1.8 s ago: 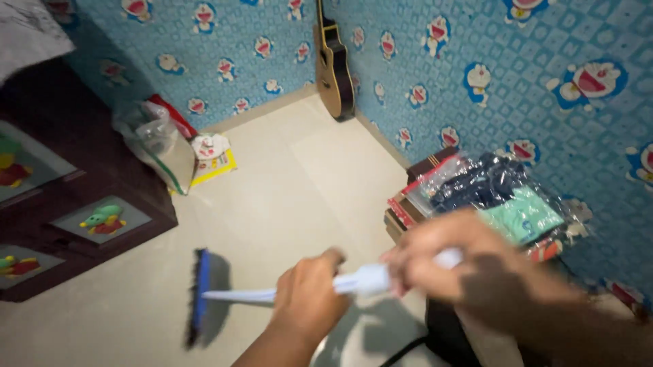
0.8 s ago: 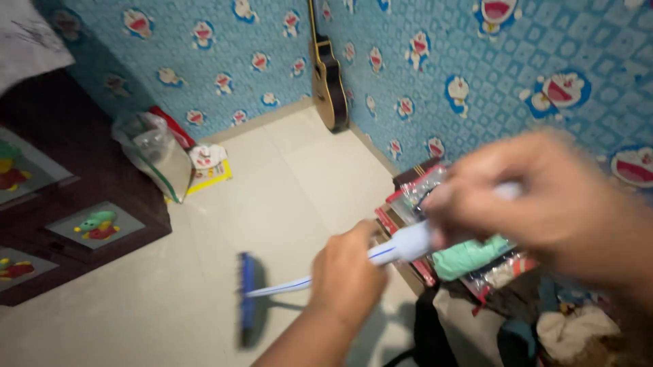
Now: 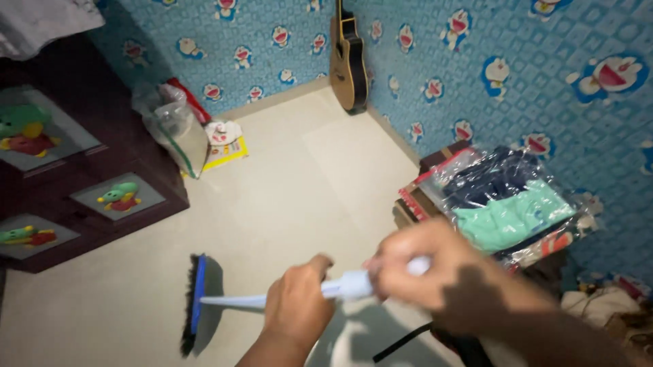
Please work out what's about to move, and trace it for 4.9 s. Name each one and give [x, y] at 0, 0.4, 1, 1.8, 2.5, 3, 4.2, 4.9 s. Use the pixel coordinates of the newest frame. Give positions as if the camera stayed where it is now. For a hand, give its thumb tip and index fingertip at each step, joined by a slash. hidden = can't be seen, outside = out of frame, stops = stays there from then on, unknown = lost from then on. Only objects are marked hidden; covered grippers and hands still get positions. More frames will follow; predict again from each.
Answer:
blue broom with black bristles: [253, 302] [288, 270] [182, 358] outside outside [361, 361] [464, 324] outside
left hand: [325, 291]/[330, 265] [356, 262]/[357, 249] [275, 322]/[285, 288] [284, 358]/[290, 341] [453, 353]/[455, 328] [420, 326]/[425, 299] [518, 259]/[518, 235] [371, 365]/[376, 348]
right hand: [377, 280]/[385, 300] [315, 307]/[357, 325] [323, 336]/[328, 366] outside outside outside outside outside

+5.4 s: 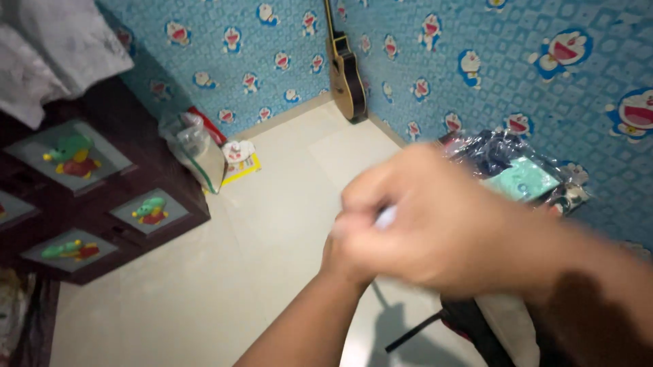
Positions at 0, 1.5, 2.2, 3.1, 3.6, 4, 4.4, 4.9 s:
blue broom with black bristles: [384, 218] outside outside [164, 278] [187, 269] [266, 167] [248, 231] [262, 175]
left hand: [370, 236]/[373, 214] [212, 349]/[220, 341] [152, 356]/[172, 337] [237, 288]/[244, 273] [253, 245]/[260, 233] [314, 165]/[317, 143] [305, 224]/[305, 212] [316, 157]/[317, 129]
right hand: [351, 226]/[387, 246] outside outside [102, 351]/[123, 364] [262, 197]/[256, 213] [272, 136]/[294, 146] [295, 189]/[309, 205] [302, 115]/[321, 121]

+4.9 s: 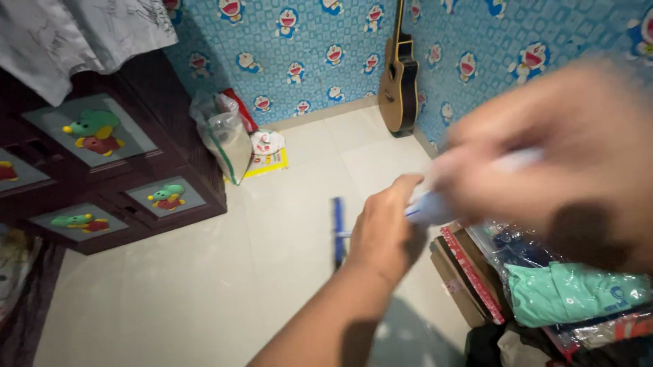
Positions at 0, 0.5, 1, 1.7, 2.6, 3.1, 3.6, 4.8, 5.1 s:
blue broom with black bristles: [347, 234] [235, 277] [230, 222] [179, 244] [246, 186] [331, 98] [281, 163] [284, 139] [269, 145]
left hand: [416, 218]/[421, 179] [303, 276]/[304, 263] [310, 202]/[323, 185] [260, 227]/[265, 227] [299, 194]/[303, 190] [372, 101]/[375, 92] [333, 164]/[327, 169] [328, 132]/[327, 119] [319, 131]/[320, 136]
right hand: [447, 186]/[471, 199] [298, 272]/[319, 294] [294, 141]/[316, 165] [287, 189]/[280, 205] [321, 157]/[333, 168] [345, 87]/[381, 95] [357, 146]/[359, 153] [346, 70]/[358, 80] [299, 124]/[331, 122]

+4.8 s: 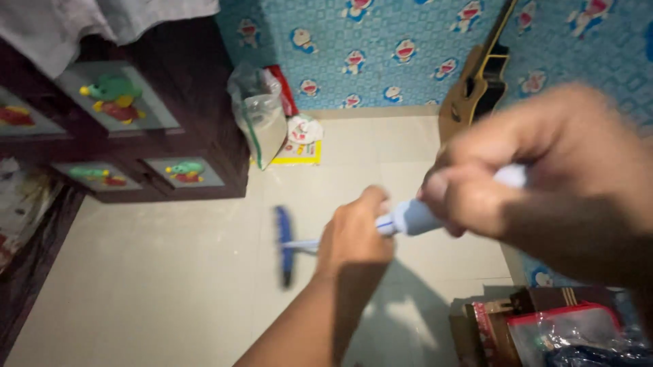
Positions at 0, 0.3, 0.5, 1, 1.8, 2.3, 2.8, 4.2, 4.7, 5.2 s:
blue broom with black bristles: [311, 246] [285, 262] [192, 319] outside outside outside outside outside outside outside
left hand: [378, 225]/[382, 202] [366, 249]/[366, 243] [284, 285]/[277, 290] [112, 287]/[129, 285] outside outside outside outside outside outside
right hand: [448, 204]/[462, 223] [339, 285]/[396, 304] [239, 353]/[264, 355] outside outside outside outside unknown

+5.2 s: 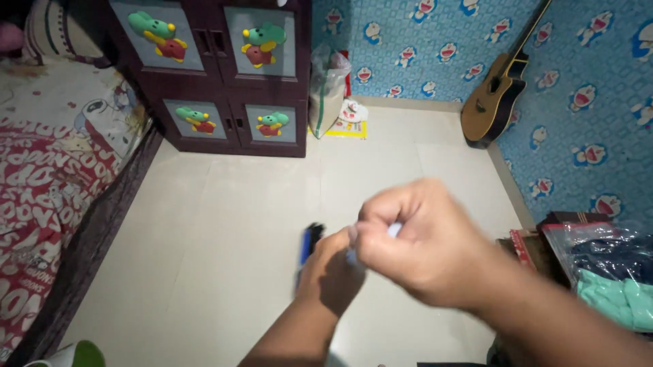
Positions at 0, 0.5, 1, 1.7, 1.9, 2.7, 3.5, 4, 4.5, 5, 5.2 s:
blue broom with black bristles: [309, 253] [239, 291] [437, 281] [469, 324] [619, 360] [590, 340] [544, 341] outside [430, 346] [464, 353] outside
left hand: [368, 241]/[371, 240] [316, 273]/[312, 273] [515, 249]/[522, 243] [540, 320]/[527, 319] outside [639, 338]/[627, 335] [561, 350]/[563, 348] outside [466, 343]/[461, 337] [529, 333]/[528, 322] [452, 360]/[453, 366]
right hand: [356, 242]/[385, 271] [375, 266]/[372, 278] [624, 203]/[651, 246] outside outside outside outside outside outside outside outside

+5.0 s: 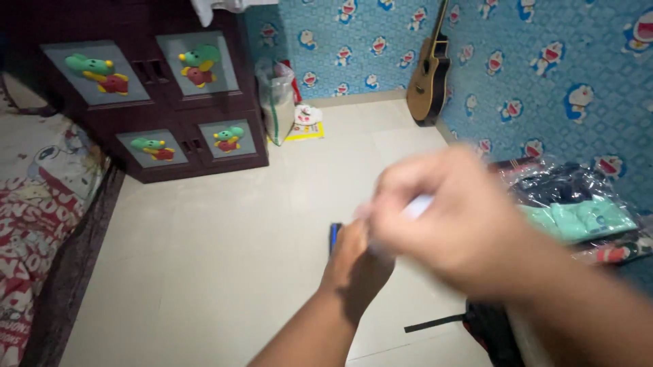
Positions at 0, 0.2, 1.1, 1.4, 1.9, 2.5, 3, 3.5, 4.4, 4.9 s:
blue broom with black bristles: [336, 241] [286, 286] [199, 363] outside [257, 301] [330, 308] [536, 257] [452, 289] [418, 294] [514, 241]
left hand: [397, 225]/[402, 221] [352, 264]/[359, 273] [286, 309]/[292, 313] [224, 353]/[227, 351] [330, 262]/[339, 259] [395, 280]/[395, 275] [528, 261]/[528, 252] [513, 276]/[517, 260] [462, 291]/[467, 283] [501, 255]/[491, 233]
right hand: [372, 217]/[396, 241] [319, 262]/[344, 290] [254, 306]/[283, 332] [233, 338]/[253, 365] [319, 246]/[353, 279] [502, 251]/[495, 275] [524, 268]/[545, 300] outside [595, 279]/[582, 296] [521, 244]/[541, 270]

